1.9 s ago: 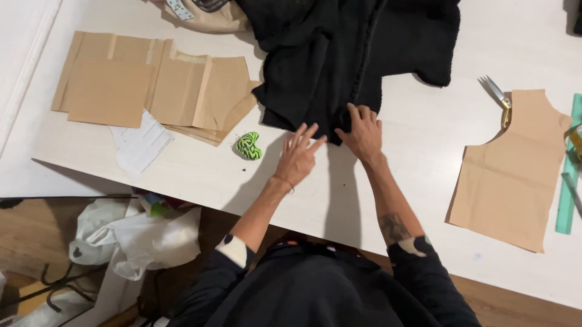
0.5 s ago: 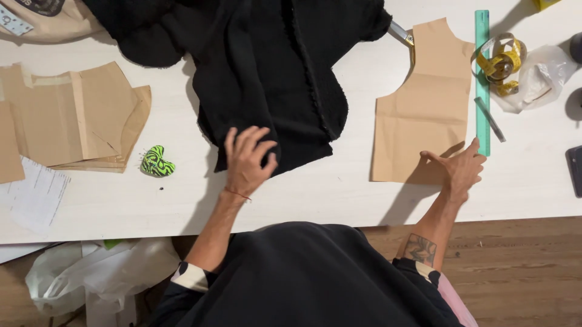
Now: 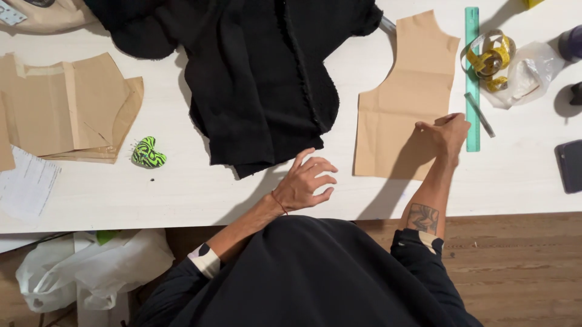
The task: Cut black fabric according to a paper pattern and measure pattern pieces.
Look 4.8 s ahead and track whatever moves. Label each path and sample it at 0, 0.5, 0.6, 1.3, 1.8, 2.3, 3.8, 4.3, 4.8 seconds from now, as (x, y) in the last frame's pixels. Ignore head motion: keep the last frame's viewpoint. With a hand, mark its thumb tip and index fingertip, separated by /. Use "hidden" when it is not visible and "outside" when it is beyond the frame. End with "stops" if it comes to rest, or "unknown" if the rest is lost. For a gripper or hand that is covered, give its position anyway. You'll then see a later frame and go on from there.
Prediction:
black fabric: (259, 77) (259, 77) (259, 77) (259, 77) (259, 77) (259, 77) (268, 90) (254, 95) (271, 91)
brown paper bodice pattern: (407, 102) (404, 109) (401, 121) (367, 109) (223, 192) (63, 132) hidden outside outside
left hand: (330, 191)/(330, 186) (334, 191)/(333, 187) (335, 194)/(334, 189) (295, 153)/(301, 144) (181, 177)/(181, 150) (61, 183)/(66, 174) (167, 150)/(162, 146) (152, 172)/(142, 166) (214, 178)/(211, 173)
right hand: (415, 126)/(439, 126) (436, 114)/(438, 108) (449, 112)/(456, 97) (417, 126)/(412, 119) (306, 131)/(282, 127) (214, 134)/(206, 106) (384, 103)/(387, 103) (307, 139)/(319, 107) (349, 148)/(363, 129)

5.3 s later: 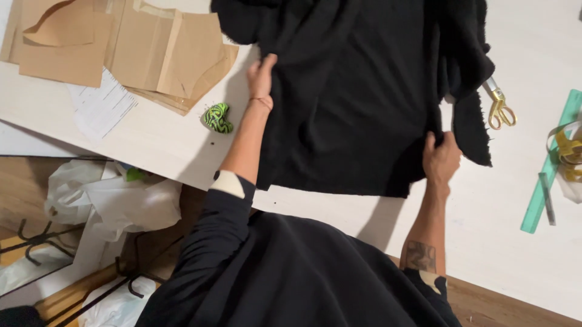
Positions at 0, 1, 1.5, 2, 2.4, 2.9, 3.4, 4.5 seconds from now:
black fabric: (359, 86) (369, 73) (379, 75) (377, 88) (375, 97) (388, 105) (393, 109) (432, 64)
left hand: (274, 57)/(275, 57) (286, 99)/(301, 89) (363, 187)/(372, 164) (352, 195)/(377, 186) (301, 162)/(299, 150) (345, 87)/(343, 61) (328, 101)/(315, 87) outside
right hand: (430, 132)/(440, 140) (397, 148)/(416, 112) (528, 47)/(530, 34) unknown

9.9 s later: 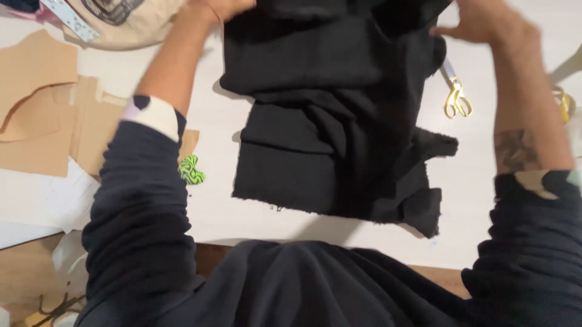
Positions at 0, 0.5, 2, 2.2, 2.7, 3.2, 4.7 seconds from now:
black fabric: (332, 104) (331, 115) (314, 126) (315, 129) (308, 131) (310, 145) (310, 145)
green plastic ruler: hidden (474, 130) (474, 130) (474, 130) (474, 130) (493, 147) (250, 214)
left hand: (273, 31)/(283, 3) (297, 172)/(292, 125) (264, 117)/(255, 100) (265, 118)/(252, 98) (244, 134)/(236, 117) (239, 162)/(232, 152) (213, 204)/(204, 194)
right hand: (425, 38)/outside (395, 124)/(402, 105) (348, 123)/(364, 104) (344, 130)/(360, 105) (427, 237)/(430, 222) (477, 209)/(492, 215) (349, 205)/(356, 201)

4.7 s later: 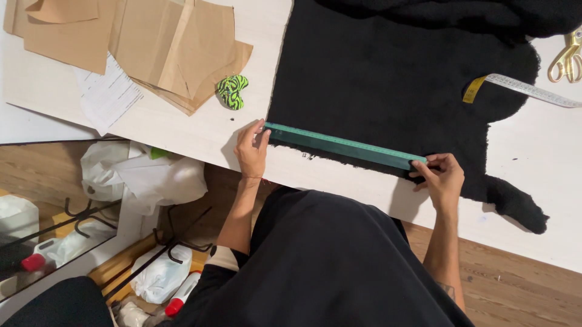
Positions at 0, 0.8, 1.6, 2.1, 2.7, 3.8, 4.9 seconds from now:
green plastic ruler: (344, 148) (346, 148) (392, 173) (525, 209) (534, 205) (530, 200) (507, 190)
yellow and white measuring tape: (527, 89) (527, 89) (527, 89) (527, 89) (527, 89) (527, 89) outside
left hand: (269, 132)/(262, 120) (266, 129)/(261, 116) (302, 149)/(297, 138) (403, 183)/(413, 177) (407, 181)/(416, 175) (407, 182)/(415, 173) (478, 125)/(486, 110)
right hand: (418, 162)/(426, 159) (410, 165)/(422, 163) (453, 188)/(449, 186) (567, 222)/(561, 220) (568, 214)/(563, 213) (565, 209)/(577, 209) (560, 203)/(562, 198)

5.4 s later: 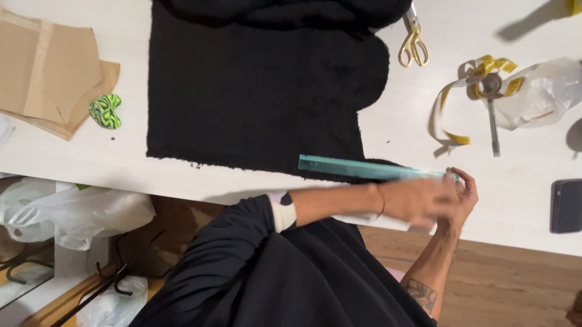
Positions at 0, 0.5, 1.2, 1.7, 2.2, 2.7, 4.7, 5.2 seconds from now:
black fabric: (264, 77) (264, 77) (264, 77) (264, 77) (264, 77) (264, 77) (288, 18) outside
green plastic ruler: (377, 171) (382, 167) (381, 163) (386, 160) (438, 115) (468, 106) hidden (446, 48)
left hand: (430, 226)/(454, 211) (354, 226)/(363, 215) (338, 178)/(339, 152) (337, 182)/(336, 166) (324, 186)/(325, 175) (209, 132)/(204, 121) unknown
right hand: (448, 173)/(452, 169) (453, 170)/(457, 166) (452, 167)/(456, 163) (461, 169)/(464, 165) (490, 176)/(489, 176) (479, 170)/(493, 177) outside outside

